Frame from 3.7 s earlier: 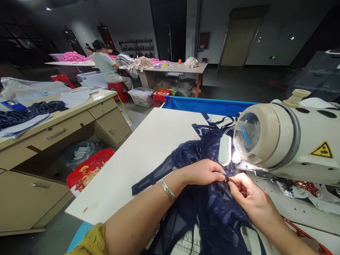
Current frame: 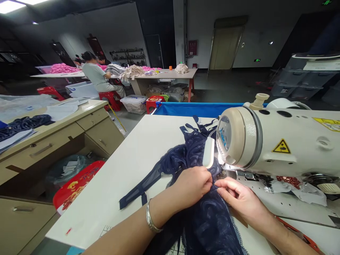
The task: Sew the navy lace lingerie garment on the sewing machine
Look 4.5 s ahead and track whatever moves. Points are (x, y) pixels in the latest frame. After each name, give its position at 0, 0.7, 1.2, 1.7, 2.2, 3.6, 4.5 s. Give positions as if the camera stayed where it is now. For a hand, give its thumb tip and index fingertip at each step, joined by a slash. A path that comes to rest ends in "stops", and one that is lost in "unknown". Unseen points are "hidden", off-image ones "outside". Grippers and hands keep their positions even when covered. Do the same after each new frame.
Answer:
navy lace bra: (203, 205) (200, 196) (200, 199) (199, 195) (199, 196) (204, 204) (206, 202)
left hand: (209, 184)/(208, 188) (194, 163)/(194, 165) (212, 182)/(213, 183) (197, 164)/(197, 167) (202, 164)/(201, 163) (222, 187)/(218, 188) (221, 186)/(217, 186)
right hand: (218, 189)/(214, 188) (220, 187)/(216, 188) (219, 187)/(216, 189) (220, 188)/(219, 193) (221, 189)/(218, 193) (224, 183)/(226, 194) (287, 215)/(271, 207)

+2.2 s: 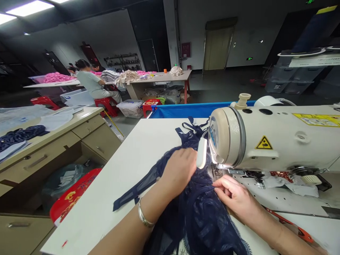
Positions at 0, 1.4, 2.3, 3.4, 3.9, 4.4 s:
navy lace bra: (195, 197) (201, 205) (203, 203) (200, 200) (204, 204) (203, 202)
left hand: (197, 164)/(196, 164) (218, 187)/(214, 188) (217, 185)/(213, 186) (212, 180)/(216, 179) (213, 181)/(216, 176) (213, 181)/(217, 173)
right hand: (217, 188)/(215, 193) (219, 182)/(223, 193) (281, 209)/(265, 203) (221, 168)/(223, 175) (220, 171)/(225, 177) (223, 168)/(218, 167)

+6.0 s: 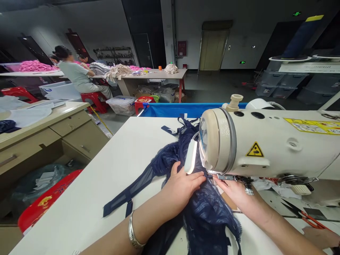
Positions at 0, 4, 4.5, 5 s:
navy lace bra: (198, 198) (197, 197) (197, 196) (188, 195)
left hand: (200, 185)/(209, 179) (197, 182)/(208, 181) (198, 182)/(208, 181) (193, 178)/(202, 176)

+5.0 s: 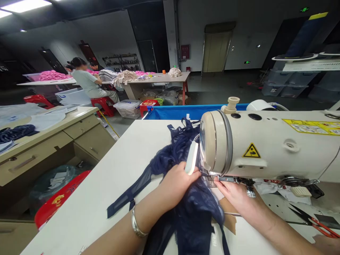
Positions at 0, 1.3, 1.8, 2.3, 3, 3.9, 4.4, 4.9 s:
navy lace bra: (190, 197) (179, 205) (179, 205) (179, 205) (158, 177) (166, 163) stops
navy lace bra: hidden hidden hidden outside (203, 222) (199, 221) (190, 218) (190, 219)

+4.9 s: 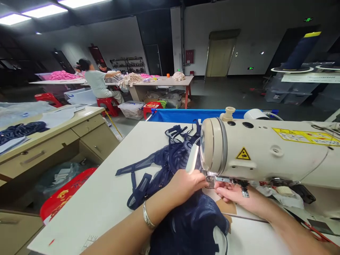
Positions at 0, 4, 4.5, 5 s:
navy lace bra: (189, 216) (191, 212) (190, 204) (195, 203)
left hand: (207, 185)/(202, 186) (188, 182)/(198, 182) (188, 174)/(192, 177) (192, 176)/(202, 176)
right hand: (216, 187)/(214, 189) (212, 188)/(209, 186) (207, 197)/(205, 200) (220, 182)/(215, 184)

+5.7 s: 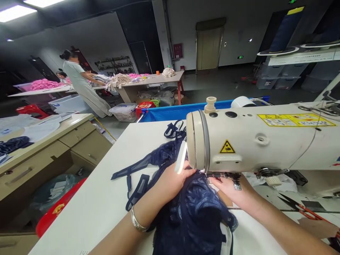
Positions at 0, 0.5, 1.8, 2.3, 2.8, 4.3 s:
navy lace bra: (191, 202) (193, 207) (192, 209) (193, 208) stops
left hand: (192, 172)/(200, 170) (196, 183)/(202, 178) (197, 182)/(202, 174) (197, 184)/(201, 176) (197, 182)/(201, 177) (192, 186)/(200, 176)

